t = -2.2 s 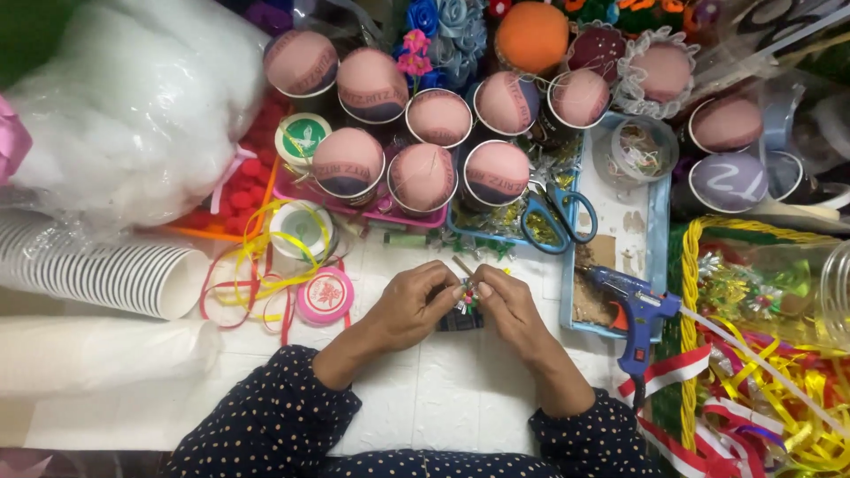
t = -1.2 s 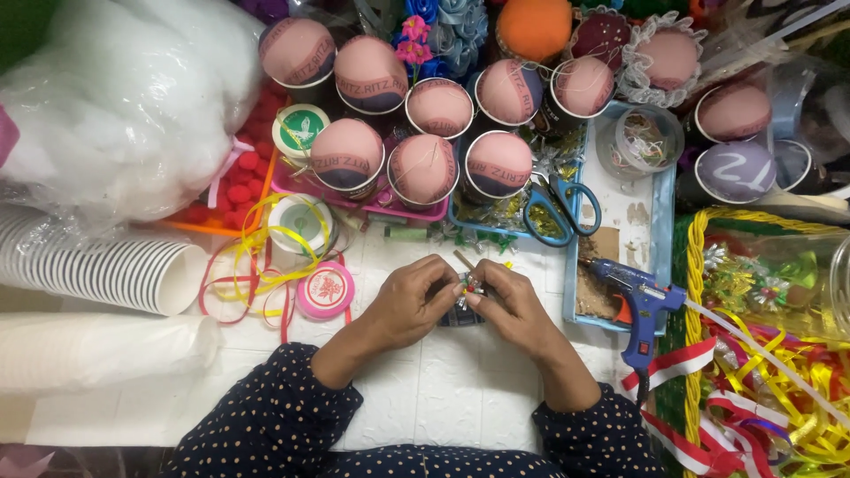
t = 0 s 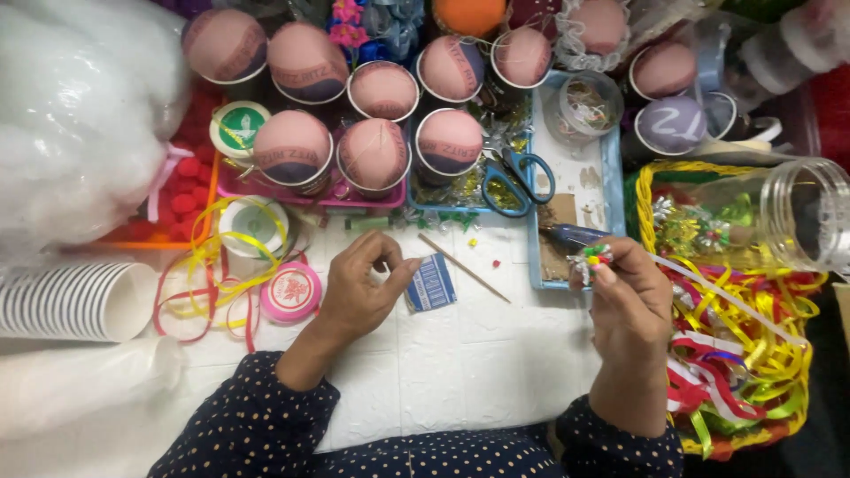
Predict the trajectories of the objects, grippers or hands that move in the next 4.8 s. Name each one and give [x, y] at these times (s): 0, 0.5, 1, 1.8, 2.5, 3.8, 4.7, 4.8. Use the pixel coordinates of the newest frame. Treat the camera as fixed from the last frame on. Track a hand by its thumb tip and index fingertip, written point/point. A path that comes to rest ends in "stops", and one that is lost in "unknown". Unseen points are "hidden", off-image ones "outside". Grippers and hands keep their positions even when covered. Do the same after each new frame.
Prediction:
small silver and green ribbon flower with beads: [590, 262] outside outside hidden hidden hidden hidden hidden
clear plastic jar of ribbon flowers: [750, 216] [750, 216] [750, 216] [750, 216] [750, 216] hidden [510, 268] [464, 337]
left hand: [418, 258]/[398, 268] [394, 253]/[389, 267] [390, 246]/[391, 258] [393, 251]/[393, 256] [401, 256]/[401, 262] [403, 259]/[404, 264] [360, 248]/[430, 236] [360, 247]/[434, 233]
right hand: [603, 274]/[593, 262] outside outside [681, 298]/[671, 287] [613, 294]/[615, 277] unknown

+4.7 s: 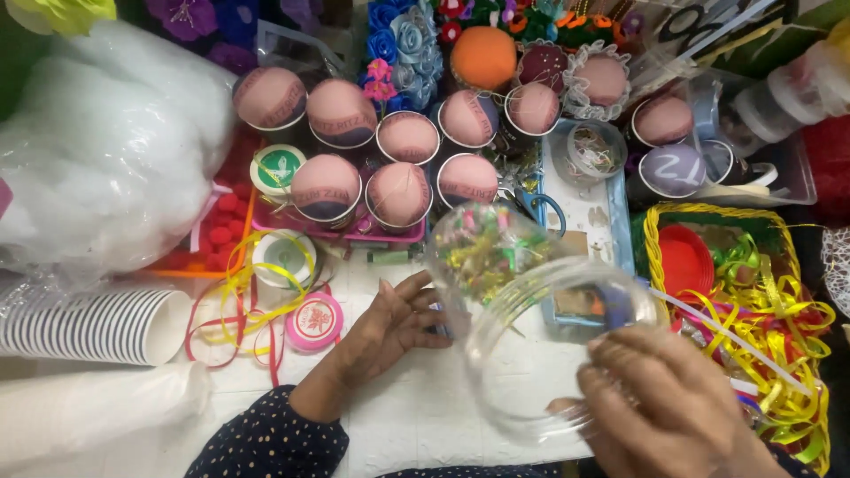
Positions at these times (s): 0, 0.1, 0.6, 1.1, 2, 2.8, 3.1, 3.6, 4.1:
clear plastic jar of ribbon flowers: [525, 303] [480, 370] [465, 356] [466, 320] [484, 325] [464, 313] [461, 316] [469, 316] [461, 320]
left hand: [384, 282]/[447, 271] [385, 281]/[452, 269] [384, 277]/[452, 284] [381, 286]/[405, 277] [426, 310]/[426, 242] [382, 267]/[417, 249] stops
right hand: [555, 406]/[579, 382] [543, 437]/[560, 409] [507, 437]/[536, 400] [562, 394]/[532, 346] [440, 322]/[424, 290] [546, 324]/[521, 290] [571, 315]/[533, 290] [590, 313]/[529, 283] [608, 335]/[529, 290]

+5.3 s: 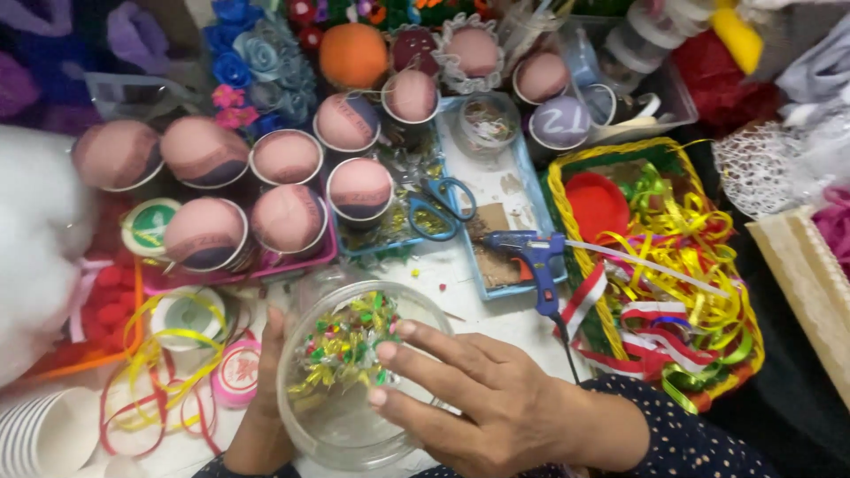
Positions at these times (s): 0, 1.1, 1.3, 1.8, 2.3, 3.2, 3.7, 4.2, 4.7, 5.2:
clear plastic jar of ribbon flowers: [356, 361] [679, 164] [650, 180] [640, 181] [614, 191] stops
left hand: [277, 301]/[362, 278] [281, 299]/[357, 281] [284, 300]/[359, 282] [284, 299]/[351, 282] [268, 298]/[339, 281] [310, 301]/[321, 309] [339, 310]/[350, 300] [339, 316]/[356, 294] [348, 312]/[370, 301] [351, 324]/[372, 308]
right hand: [424, 429]/[378, 395] [669, 201]/[690, 214] [646, 216]/[663, 218] [644, 202]/[664, 203] [451, 305]/[442, 306] [326, 323]/[330, 317] [358, 300]/[365, 304] [369, 296]/[382, 310] [381, 296]/[392, 312] [377, 299]/[374, 310]

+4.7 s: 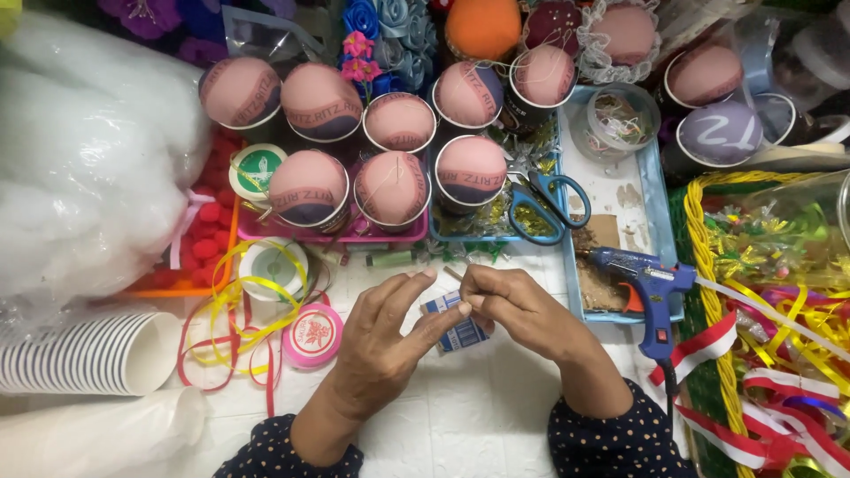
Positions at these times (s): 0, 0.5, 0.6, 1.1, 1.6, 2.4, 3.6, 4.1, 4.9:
left hand: [433, 306]/[463, 300] [435, 320]/[463, 309] [433, 318]/[458, 306] [438, 317]/[454, 296] [438, 317]/[452, 295] [443, 320]/[458, 294] [417, 314]/[422, 300] [438, 319]/[430, 317] [425, 322]/[426, 329]
right hand: [471, 296]/[479, 317] [470, 300]/[461, 310] [472, 299]/[456, 305] [463, 300]/[459, 303] [462, 294]/[454, 297] [471, 289]/[467, 299] [451, 306]/[450, 310] [438, 311]/[438, 286] [430, 328]/[415, 282]

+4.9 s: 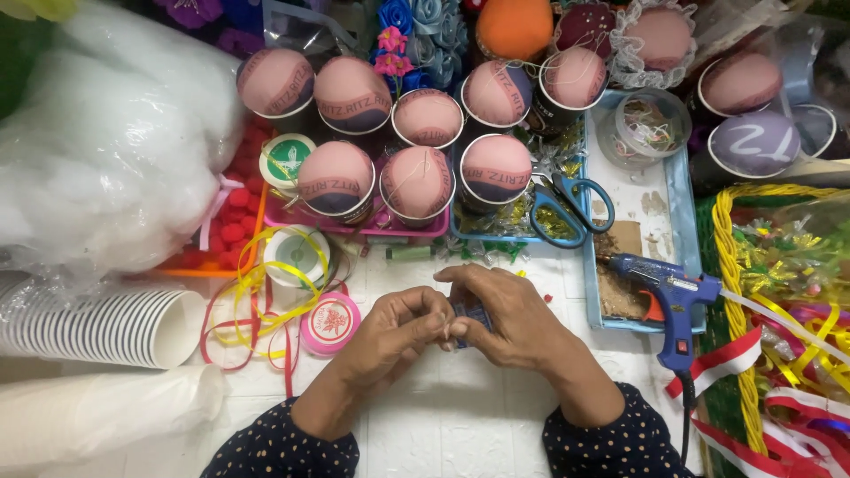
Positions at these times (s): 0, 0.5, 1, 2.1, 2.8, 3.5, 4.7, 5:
left hand: [445, 316]/[445, 322] [461, 324]/[446, 320] [457, 336]/[440, 332] [455, 321]/[448, 303] [450, 307]/[455, 298] [397, 334]/[405, 361] [462, 328]/[452, 313] [464, 329]/[440, 322]
right hand: [451, 321]/[437, 275] [448, 311]/[431, 282] [469, 311]/[441, 301] [468, 305]/[458, 319] [474, 291]/[464, 304] [467, 300]/[474, 315] [466, 326]/[465, 328] [464, 327]/[473, 329]

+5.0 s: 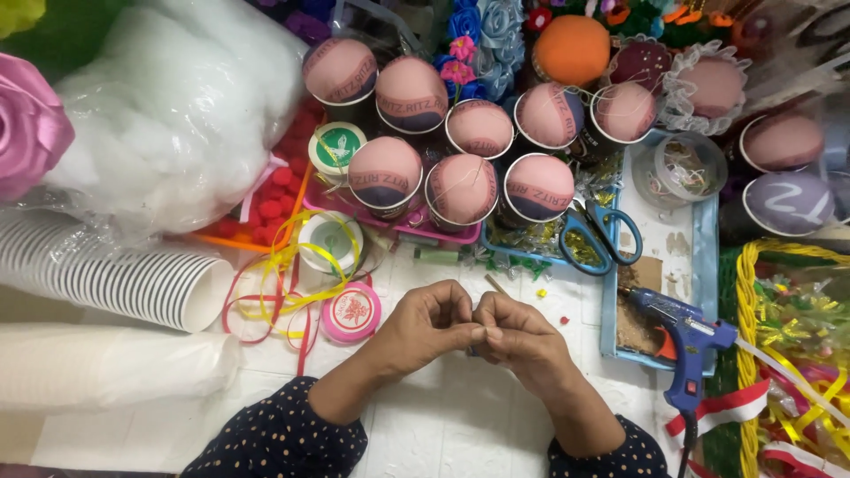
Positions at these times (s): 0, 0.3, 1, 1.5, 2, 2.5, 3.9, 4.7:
left hand: [486, 333]/[463, 323] [487, 331]/[469, 321] [364, 300]/[365, 287] [367, 289]/[359, 287] [360, 287]/[358, 290] [361, 295]/[362, 280] [360, 288]/[358, 287] [355, 288]/[350, 290]
right hand: [490, 331]/[495, 335] [503, 332]/[503, 335] [463, 322]/[452, 330] [464, 325]/[459, 332] [395, 349]/[370, 319] stops

